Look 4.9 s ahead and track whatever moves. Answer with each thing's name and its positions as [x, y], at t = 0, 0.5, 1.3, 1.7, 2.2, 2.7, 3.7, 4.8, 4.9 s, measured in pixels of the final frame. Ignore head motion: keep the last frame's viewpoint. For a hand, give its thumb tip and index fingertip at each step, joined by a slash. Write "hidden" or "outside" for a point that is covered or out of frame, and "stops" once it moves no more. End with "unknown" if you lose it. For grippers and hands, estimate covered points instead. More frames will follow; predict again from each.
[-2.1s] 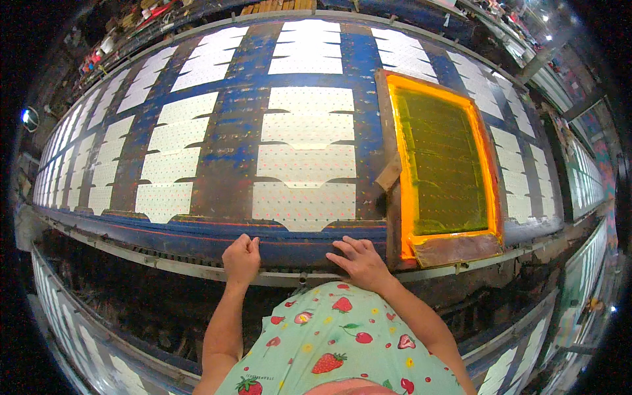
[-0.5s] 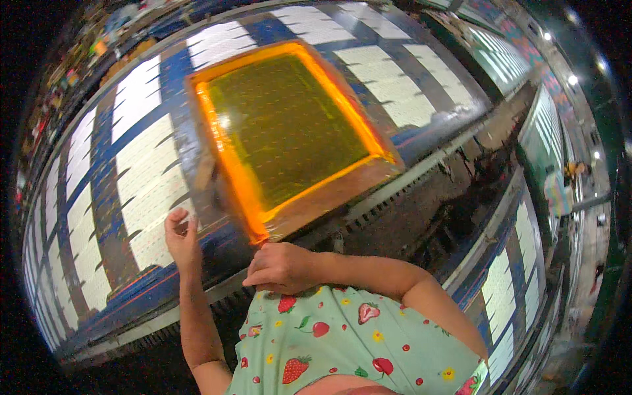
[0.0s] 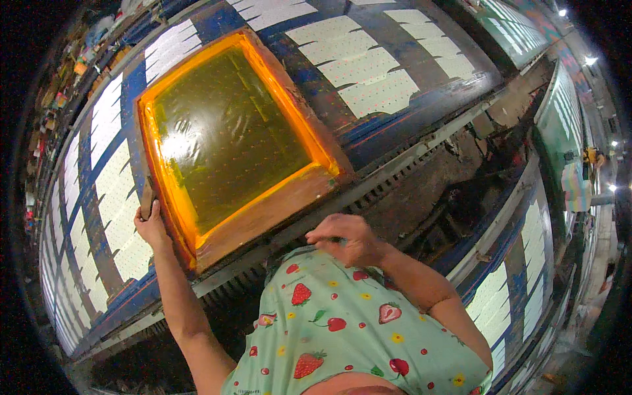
wooden screen-printing frame with orange border: [229, 138] [229, 138] [229, 138] [238, 120] [323, 74] [342, 68] [348, 73] stops
wooden squeegee: [265, 219] [265, 219] [265, 219] [282, 200] [389, 142] [408, 136] [411, 116] [354, 46] [341, 34]
left hand: [156, 200]/[142, 206] [152, 203]/[141, 212] [157, 207]/[148, 211] [153, 190]/[144, 192] [249, 126]/[234, 130] [288, 108]/[268, 112] [289, 104]/[276, 110] [287, 116]/[276, 116] [284, 118]/[277, 117]
right hand: [315, 245]/[310, 236] [372, 148]/[365, 146] [347, 150]/[345, 153] [358, 134]/[357, 132] [431, 102]/[427, 105] [446, 96]/[442, 100] [425, 121]/[410, 113] [361, 50]/[347, 48] [347, 38]/[332, 36]

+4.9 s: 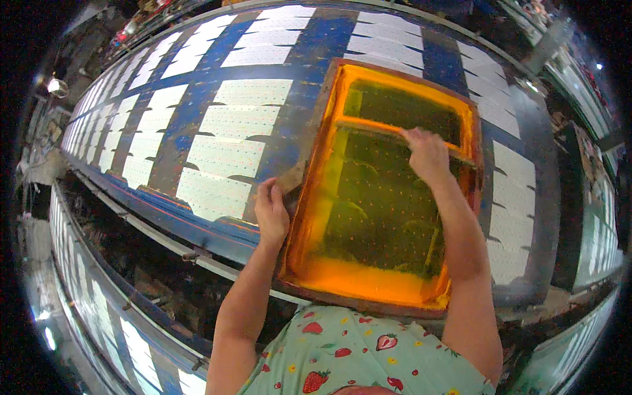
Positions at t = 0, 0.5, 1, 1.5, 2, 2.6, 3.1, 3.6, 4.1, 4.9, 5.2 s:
wooden screen-printing frame with orange border: [387, 183] [387, 183] [387, 183] [387, 183] [387, 183] [387, 183] [387, 184] [394, 186] [436, 188] [507, 213] [509, 219]
wooden squeegee: [407, 141] [413, 87] [404, 134] [380, 274] [370, 305] [413, 316] [391, 302] [368, 293] [414, 293] [483, 299] [486, 301]
left hand: [275, 187]/[274, 180] [269, 191]/[271, 186] [273, 187]/[270, 180] [293, 183]/[275, 169] [291, 177]/[274, 162] [274, 161]/[255, 153] [279, 172]/[263, 165] [284, 183]/[271, 172] [324, 181]/[308, 170] [451, 222]/[438, 212] [460, 225]/[448, 215]
right hand: [418, 147]/[404, 133] [418, 90]/[410, 77] [416, 140]/[407, 127] [393, 277]/[382, 262] [376, 315]/[385, 297] [483, 333]/[492, 326] [450, 295]/[457, 281] [455, 286]/[454, 279] [495, 282]/[491, 276] [531, 281]/[527, 277] [531, 284]/[527, 279]

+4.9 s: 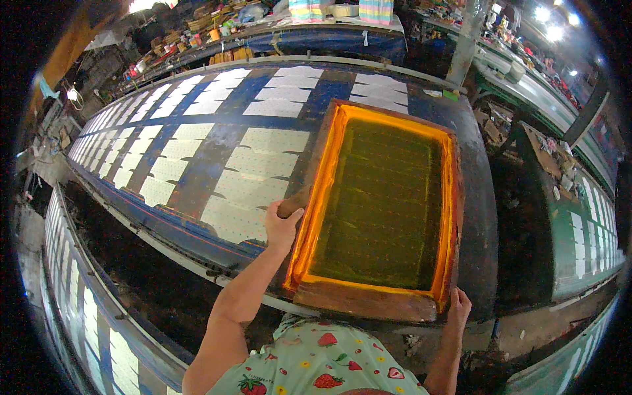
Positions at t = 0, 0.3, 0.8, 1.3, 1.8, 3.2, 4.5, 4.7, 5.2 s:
wooden squeegee: [365, 302] [374, 306] [373, 303] [374, 294] [375, 284] [404, 143] [378, 305] [375, 296] [378, 293]
left hand: [300, 210]/[287, 202] [310, 213]/[297, 205] [307, 211]/[299, 207] [179, 359]/[207, 311] [304, 209]/[288, 207] [310, 191]/[304, 198] [324, 210]/[305, 203] [324, 213]/[301, 205] [328, 190]/[301, 179]
right hand: [455, 289]/[453, 286] [458, 293]/[458, 290] [419, 316]/[424, 297] [410, 303]/[404, 288] [405, 299]/[399, 285] [411, 148]/[402, 138] [379, 317]/[379, 297] [404, 302]/[409, 282] [466, 267]/[462, 265]

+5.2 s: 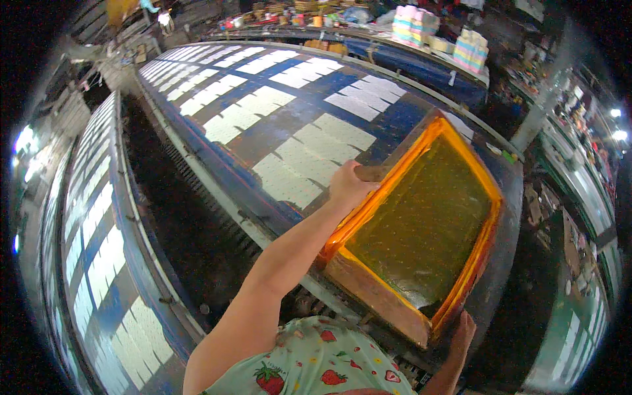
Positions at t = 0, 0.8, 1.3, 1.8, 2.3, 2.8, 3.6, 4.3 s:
wooden screen-printing frame with orange border: [423, 225] [334, 159] [183, 161] [123, 234] [150, 387] outside outside outside
wooden squeegee: [377, 299] [323, 259] [225, 237] [172, 254] [198, 368] outside outside outside
left hand: [376, 187]/[357, 169] [248, 146]/[236, 144] [139, 199]/[133, 206] [111, 287]/[111, 302] outside outside outside outside
right hand: [463, 313]/[460, 311] [467, 226]/[454, 217] [291, 125]/[288, 122] [164, 152]/[161, 156] [123, 286]/[124, 294] [172, 378]/[175, 378] [184, 373]/[177, 366] [243, 393]/outside

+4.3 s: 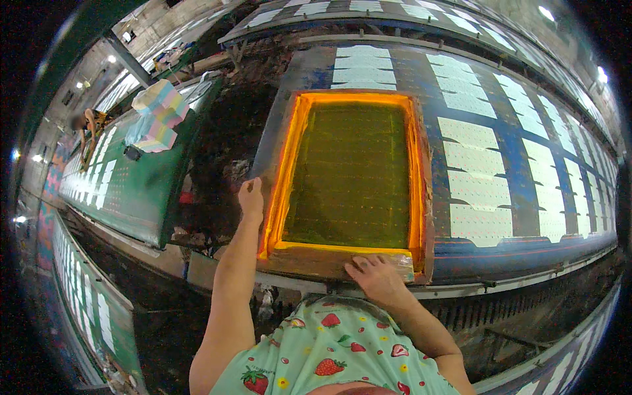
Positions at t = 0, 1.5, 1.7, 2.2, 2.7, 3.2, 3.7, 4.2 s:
wooden squeegee: [341, 265] [356, 151] [357, 120] [358, 98] [359, 170] [345, 259] [335, 268] [341, 274]
left hand: [258, 179]/[259, 182] [257, 186]/[259, 185] [253, 188]/[256, 188] [252, 188]/[256, 194] [260, 182]/[261, 189] [279, 183]/[262, 180] [270, 183]/[256, 182] [265, 185]/[253, 185]
right hand: [361, 279]/[348, 264] [364, 158]/[351, 147] [365, 126]/[351, 117] [365, 103]/[357, 95] [362, 172]/[355, 165] [345, 268]/[342, 252] [399, 264]/[403, 247] [423, 261]/[427, 253]

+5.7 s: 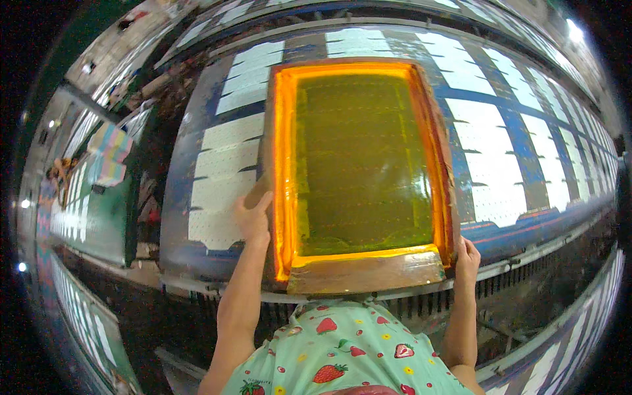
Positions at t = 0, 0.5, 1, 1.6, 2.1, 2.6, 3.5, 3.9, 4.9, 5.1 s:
wooden squeegee: [367, 274] [368, 273] [368, 265] [370, 257] [361, 134] [353, 84] [377, 234] [374, 272] [367, 278] [369, 278]
left hand: [269, 193]/[253, 193] [268, 188]/[265, 193] [276, 188]/[270, 187] [275, 189]/[272, 186] [267, 195]/[265, 192] [261, 200]/[261, 201] [277, 189]/[262, 187] [280, 189]/[260, 185] [262, 194]/[244, 196] [263, 196]/[247, 196]
right hand: [461, 238]/[455, 236] [446, 253]/[451, 238] [389, 269]/[374, 256] [384, 262]/[367, 246] [370, 137]/[354, 128] [362, 86]/[351, 80] [381, 238]/[369, 229] [362, 291]/[364, 266] [448, 247]/[448, 236] [457, 243]/[454, 234]

